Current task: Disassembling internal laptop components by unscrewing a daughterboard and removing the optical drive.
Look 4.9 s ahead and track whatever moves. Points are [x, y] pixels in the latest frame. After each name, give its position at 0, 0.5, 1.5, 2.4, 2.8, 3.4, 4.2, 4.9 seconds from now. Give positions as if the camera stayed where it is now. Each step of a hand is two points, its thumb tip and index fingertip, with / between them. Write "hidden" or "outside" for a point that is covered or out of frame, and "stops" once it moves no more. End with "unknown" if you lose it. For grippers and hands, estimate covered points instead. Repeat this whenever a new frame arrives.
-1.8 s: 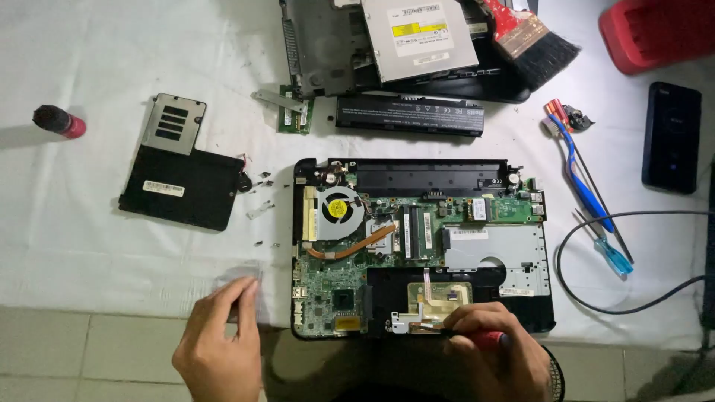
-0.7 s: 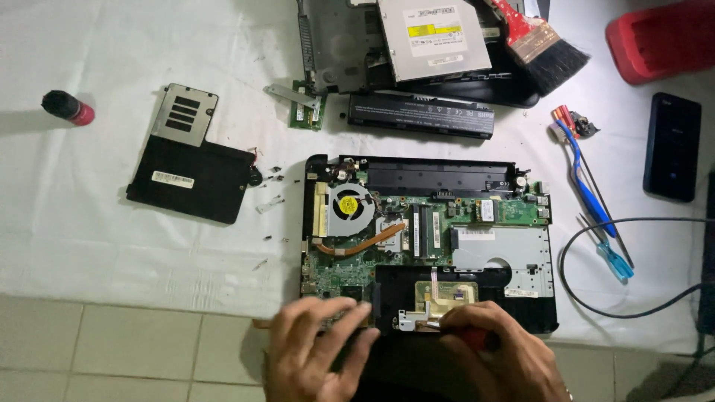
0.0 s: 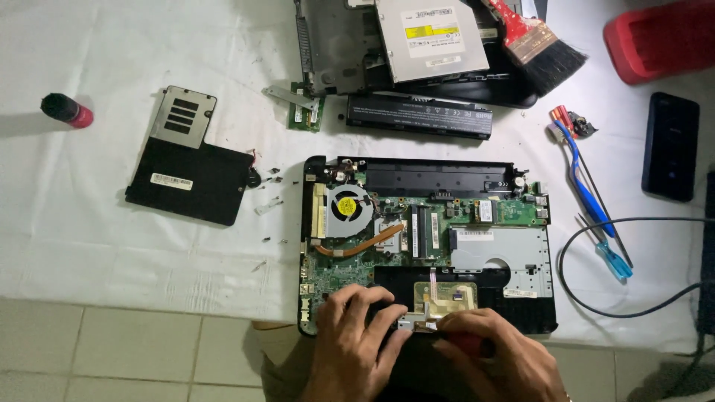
red-handled screwdriver: [463, 339] hidden hidden [485, 328] [564, 355] hidden hidden hidden
touchpad button daughterboard with metal bracket: [431, 324] [431, 324] [431, 324] [446, 327] [451, 325] [444, 325] stops
left hand: [407, 331]/[399, 307] [408, 331]/[399, 307] [405, 331]/[399, 310] [419, 336]/[415, 307] [413, 337]/[404, 330] [412, 333]/[405, 323] [434, 353]/[435, 346] [444, 363]/[444, 350]
right hand: [441, 352]/[449, 311] [437, 357]/[423, 334] [448, 348]/[433, 319] [476, 340]/[480, 300] [553, 343]/[536, 319] [459, 371]/[478, 315] [475, 374]/[477, 334] [466, 375]/[461, 337]

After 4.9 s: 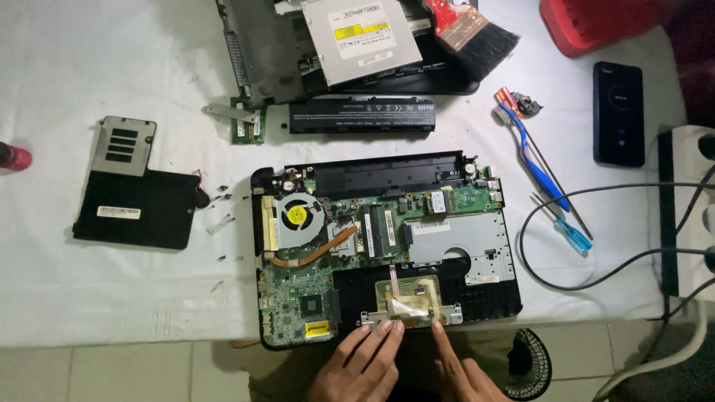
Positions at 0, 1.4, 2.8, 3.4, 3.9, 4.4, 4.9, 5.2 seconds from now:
left hand: [402, 362]/[403, 349] [377, 337]/[369, 333] [375, 335]/[361, 336] [375, 338]/[370, 331] [371, 340]/[365, 336] [370, 340]/[365, 334] [365, 336]/[355, 335] [365, 335]/[357, 334]
right hand: [441, 369]/[430, 332] [458, 329]/[467, 313] [467, 344]/[464, 313] [469, 333]/[462, 311] [466, 346]/[461, 313] [408, 353]/[392, 332] [385, 338]/[365, 320] [383, 341]/[365, 317]

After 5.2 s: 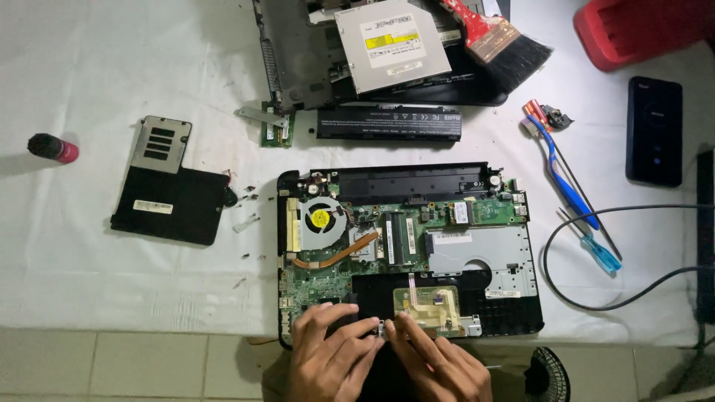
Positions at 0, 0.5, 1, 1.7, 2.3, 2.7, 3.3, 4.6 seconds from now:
left hand: [386, 342]/[377, 340] [389, 357]/[386, 348] [394, 360]/[390, 349] [396, 356]/[389, 352] [396, 357]/[387, 353] [402, 365]/[397, 354] [421, 367]/[417, 356] [406, 371]/[403, 356]
right hand: [403, 350]/[387, 324] [404, 359]/[388, 329] [471, 370]/[441, 351] outside/[469, 343] [465, 389]/[466, 341] [468, 391]/[475, 353] [456, 380]/[456, 376] [536, 359]/[556, 363]

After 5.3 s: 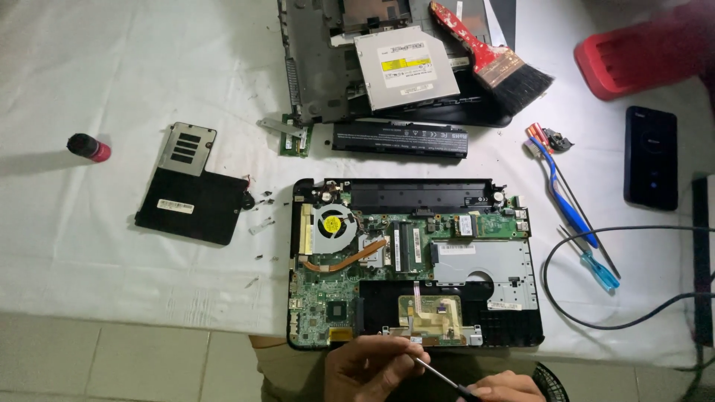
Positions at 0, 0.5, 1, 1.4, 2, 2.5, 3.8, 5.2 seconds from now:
red-handled screwdriver: [460, 390] [528, 367] [522, 370] [516, 368] [482, 347] [478, 346] hidden outside
left hand: [408, 359]/[408, 340] [448, 372]/[446, 350] [442, 354]/[445, 334] [442, 353]/[442, 335] [441, 352]/[444, 336] [437, 352]/[444, 336] [263, 294]/[248, 275] [377, 399]/[371, 377]
right hand: outside/[471, 385] [542, 394]/[533, 370] [530, 396]/[522, 358] [505, 378]/[500, 353] [490, 363]/[484, 338] [490, 355]/[489, 332] [491, 361]/[477, 330] outside

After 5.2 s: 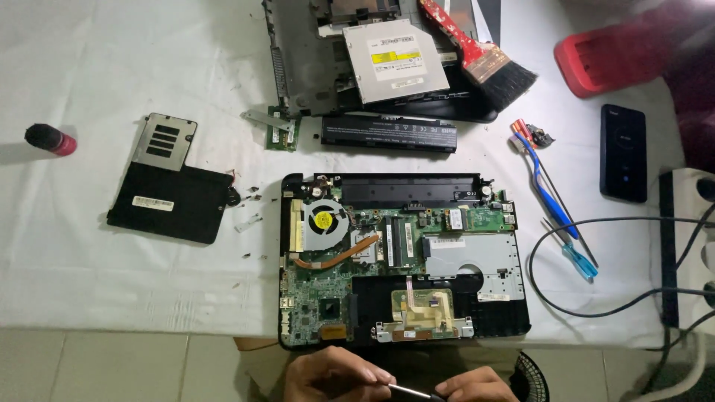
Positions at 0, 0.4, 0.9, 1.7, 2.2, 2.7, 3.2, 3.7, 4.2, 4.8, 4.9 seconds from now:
red-handled screwdriver: [430, 396] [441, 392] [446, 354] hidden hidden hidden hidden hidden hidden hidden hidden
left hand: [377, 395]/[372, 373] [388, 386]/[385, 364] [395, 347]/[389, 329] [392, 350]/[389, 334] [388, 339]/[371, 319] [390, 345]/[387, 333] [229, 301]/[217, 287] [243, 287]/[237, 281] [262, 314]/[263, 314] [332, 341]/[332, 333] [345, 348]/[345, 342]
right hand: outside/[451, 396] [450, 401]/[444, 383] [436, 364]/[442, 340] [383, 372]/[393, 347] [371, 369]/[390, 344] [382, 363]/[392, 320] [408, 369]/[388, 334] [401, 376]/[399, 339] [398, 377]/[395, 347] [396, 378]/[389, 343] [404, 374]/[391, 343]

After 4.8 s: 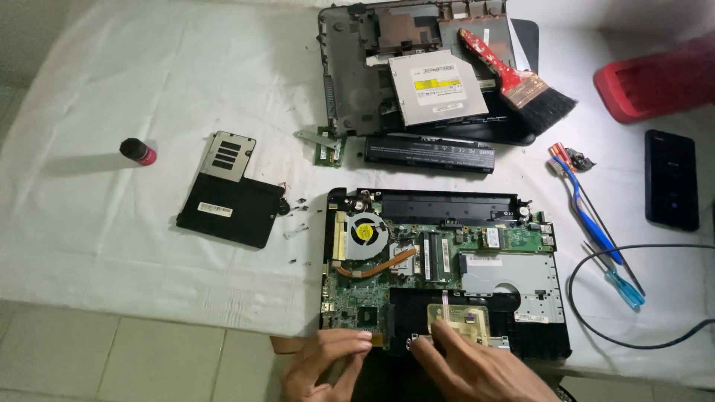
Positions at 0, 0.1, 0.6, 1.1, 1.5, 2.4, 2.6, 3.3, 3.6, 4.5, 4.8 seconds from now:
red-handled screwdriver: hidden hidden [464, 383] [483, 394] [529, 391] [497, 365] [492, 363] [479, 355] hidden hidden hidden
left hand: [368, 347]/[368, 340] [380, 356]/[380, 349] [403, 369]/[395, 357] [430, 376]/[427, 362] [454, 369]/[450, 349] [441, 361]/[442, 350] [439, 369]/[442, 355] [310, 280]/[303, 261] [309, 272]/[306, 261] [371, 335]/[365, 330] [390, 341]/[386, 332]
right hand: [426, 392]/[420, 357] [434, 388]/[423, 356] [456, 397]/[466, 379] outside/[490, 381] outside/[529, 377] [495, 381]/[488, 332] [482, 372]/[475, 326] [476, 379]/[473, 333] [486, 372]/[484, 350] [486, 363]/[485, 337] [492, 370]/[485, 347]

